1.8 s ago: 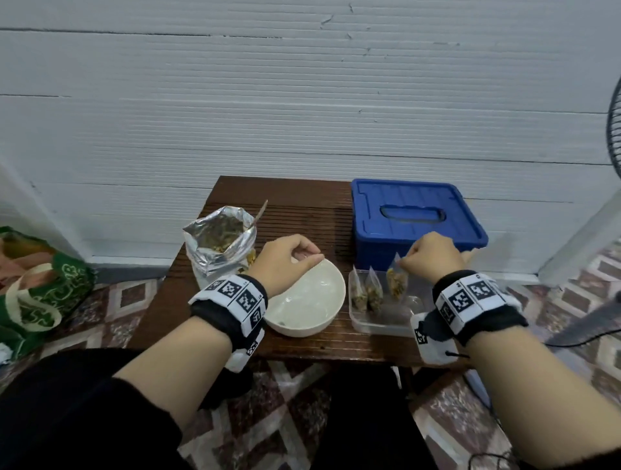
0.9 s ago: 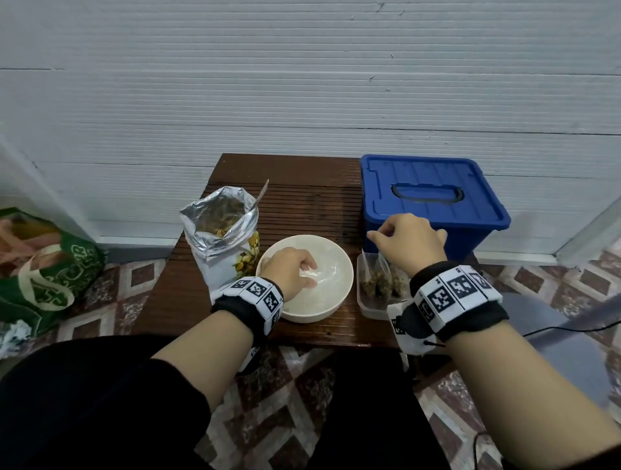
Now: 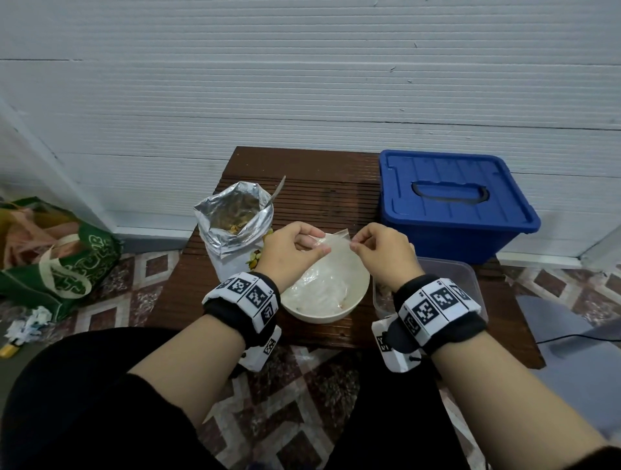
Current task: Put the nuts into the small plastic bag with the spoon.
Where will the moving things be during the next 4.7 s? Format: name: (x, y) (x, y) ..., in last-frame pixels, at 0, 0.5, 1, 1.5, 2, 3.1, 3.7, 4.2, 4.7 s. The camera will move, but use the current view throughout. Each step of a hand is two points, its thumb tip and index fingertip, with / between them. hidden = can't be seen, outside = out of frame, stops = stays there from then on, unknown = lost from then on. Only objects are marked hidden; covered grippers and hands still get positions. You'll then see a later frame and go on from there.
metal spoon: (275, 194) (275, 194) (275, 194) (275, 194) (275, 194) (265, 200) (257, 212) (272, 211) (275, 201)
small clear plastic bag: (332, 252) (334, 249) (331, 248) (330, 252) (332, 251) (196, 203) (205, 214) (206, 212) (197, 202)
left hand: (330, 251)/(323, 238) (340, 253)/(331, 235) (349, 275)/(336, 231) (351, 267)/(335, 242) (345, 266)/(334, 237) (219, 197)/(208, 195) (232, 211)/(220, 204) (228, 209)/(220, 204) (218, 202)/(207, 191)
right hand: (350, 242)/(351, 246) (337, 236)/(337, 250) (340, 240)/(340, 251) (345, 241)/(341, 247) (347, 235)/(345, 244) (267, 179)/(269, 190) (259, 191)/(252, 209) (292, 180)/(277, 196) (311, 166)/(293, 179)

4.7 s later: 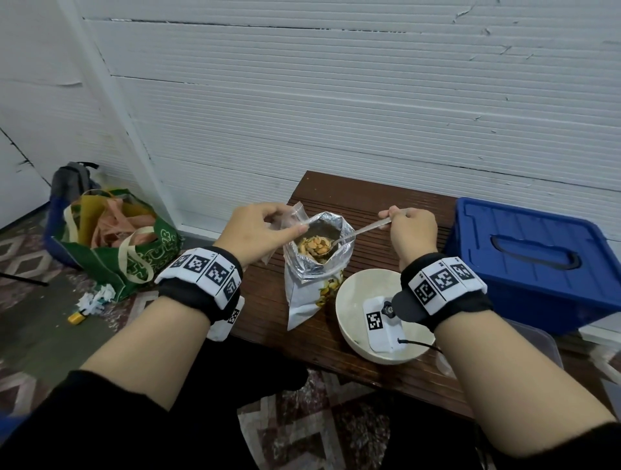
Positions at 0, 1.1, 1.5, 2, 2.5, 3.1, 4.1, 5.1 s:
metal spoon: (353, 235) (344, 198) (359, 209) (341, 235) (347, 237) (363, 208) (339, 200) (334, 232)
small clear plastic bag: (287, 226) (308, 225) (297, 227) (297, 230) (294, 230) (296, 227) (309, 226) (297, 222)
left hand: (307, 229)/(295, 217) (330, 227)/(315, 223) (317, 227)/(305, 229) (321, 232)/(312, 226) (317, 232)/(307, 223) (319, 235)/(302, 232) (328, 233)/(313, 219) (319, 226)/(303, 225)
right hand: (395, 208)/(376, 217) (380, 164)/(363, 172) (397, 168)/(382, 179) (349, 214)/(338, 227) (375, 205)/(359, 218) (416, 167)/(395, 178) (378, 158)/(360, 171) (333, 211)/(326, 224)

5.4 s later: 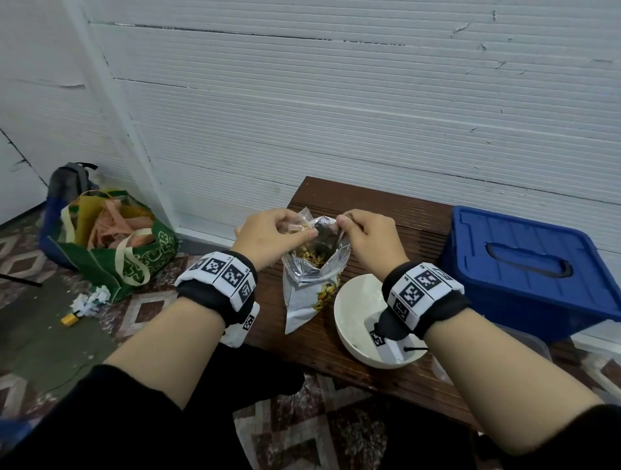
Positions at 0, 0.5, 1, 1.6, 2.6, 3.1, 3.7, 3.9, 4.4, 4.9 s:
metal spoon: (338, 240) (349, 238) (363, 212) (350, 210) (370, 189) (346, 234) (356, 232) stops
small clear plastic bag: (297, 227) (294, 227) (293, 230) (309, 233) (303, 226) (303, 207) (370, 222) (396, 226) (461, 267) (509, 345)
left hand: (321, 233)/(305, 230) (320, 233)/(303, 228) (312, 236)/(297, 230) (332, 240)/(316, 223) (322, 233)/(312, 223) (325, 215)/(321, 202) (387, 234)/(378, 191) (400, 252)/(396, 212) (462, 290)/(457, 255) (405, 296)/(396, 279)
right hand: (341, 218)/(334, 234) (381, 204)/(364, 218) (415, 175)/(394, 186) (387, 174)/(370, 188) (421, 149)/(401, 161) (350, 210)/(352, 221) (383, 196)/(387, 213) (406, 198)/(407, 214) (467, 241)/(482, 257) (517, 320)/(535, 334)

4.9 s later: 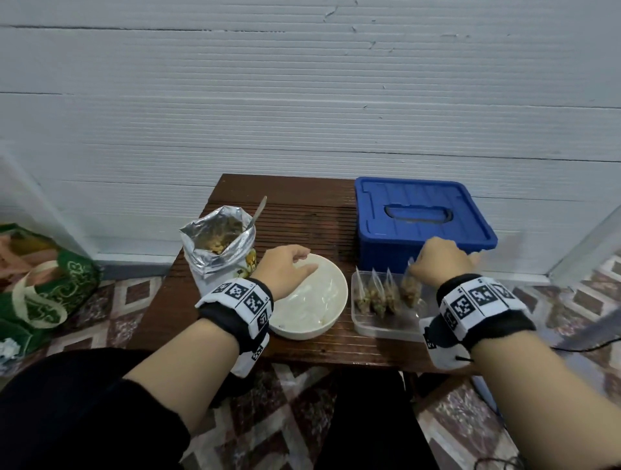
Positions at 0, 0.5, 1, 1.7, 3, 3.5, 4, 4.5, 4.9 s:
metal spoon: (257, 212) (257, 212) (257, 212) (257, 212) (257, 212) (257, 212) (245, 220) (233, 226) (244, 224)
small clear plastic bag: hidden hidden (310, 296) (308, 260) (314, 259) (286, 246) (179, 213) (191, 228) (190, 231)
left hand: (316, 265)/(309, 252) (325, 309)/(312, 272) (311, 285)/(307, 286) (305, 250)/(294, 241) (332, 278)/(320, 247) (304, 260)/(292, 231) (202, 215)/(181, 197) (209, 238)/(196, 215) (209, 239)/(194, 216)
right hand: (414, 264)/(426, 272) (395, 265)/(408, 269) (343, 261)/(347, 264) (322, 257)/(323, 263) (323, 257)/(324, 244) (314, 206)/(310, 217) (251, 199)/(249, 209) (231, 212)/(231, 220) (257, 195)/(248, 209)

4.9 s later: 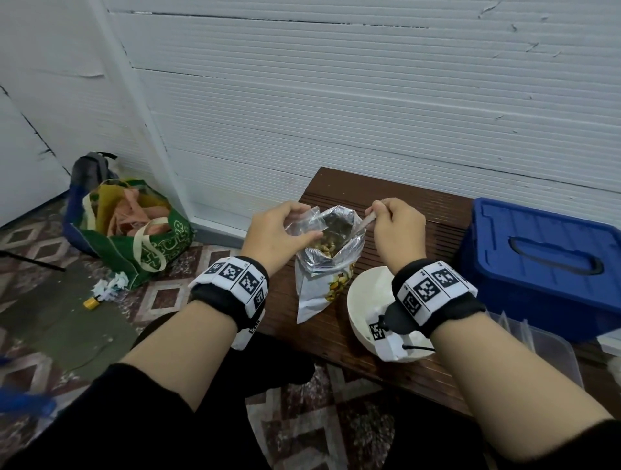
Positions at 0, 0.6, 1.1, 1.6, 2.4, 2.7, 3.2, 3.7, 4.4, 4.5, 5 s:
metal spoon: (357, 231) (373, 206) (353, 193) (371, 196) (365, 226) (369, 224) (370, 204) (356, 192) (349, 221) (347, 227) (357, 231)
small clear plastic bag: (305, 226) (302, 224) (320, 221) (308, 218) (306, 219) (299, 216) (315, 225) (322, 220) (311, 218) stops
left hand: (321, 238)/(310, 212) (318, 236)/(308, 214) (346, 227)/(330, 213) (330, 223)/(315, 217) (331, 224)/(314, 219) (321, 223)/(303, 216) (337, 233)/(321, 219) (351, 226)/(334, 216) (334, 222)/(316, 220) stops
right hand: (378, 204)/(365, 217) (433, 169)/(412, 178) (386, 160)/(369, 168) (418, 152)/(401, 159) (389, 199)/(375, 211) (417, 191)/(399, 199) (422, 165)/(402, 175) (397, 157)/(380, 165) (358, 210)/(348, 211) (357, 217)/(346, 218) (386, 200)/(372, 212)

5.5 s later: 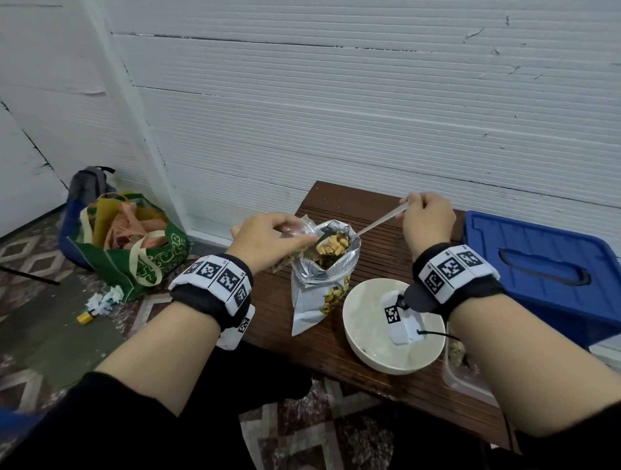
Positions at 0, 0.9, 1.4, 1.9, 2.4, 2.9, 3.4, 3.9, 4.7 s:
metal spoon: (369, 228) (351, 206) (362, 191) (357, 236) (361, 235) stops
small clear plastic bag: (298, 235) (315, 235) (310, 232) (312, 228) (373, 221) (493, 272) (567, 342) (551, 380) (549, 370)
left hand: (322, 236)/(306, 234) (335, 239)/(321, 224) (327, 235)/(314, 225) (334, 233)/(318, 225) (380, 231)/(378, 205) (476, 284)/(477, 243) (538, 339)/(525, 293) (469, 313)/(464, 296) (404, 342)/(392, 313)
right hand: (416, 193)/(399, 203) (394, 167)/(377, 176) (416, 152)/(399, 159) (372, 206)/(368, 216) (388, 196)/(388, 219) (493, 239)/(507, 268) (569, 310)/(576, 331) (552, 351)/(554, 363) (446, 317)/(450, 314)

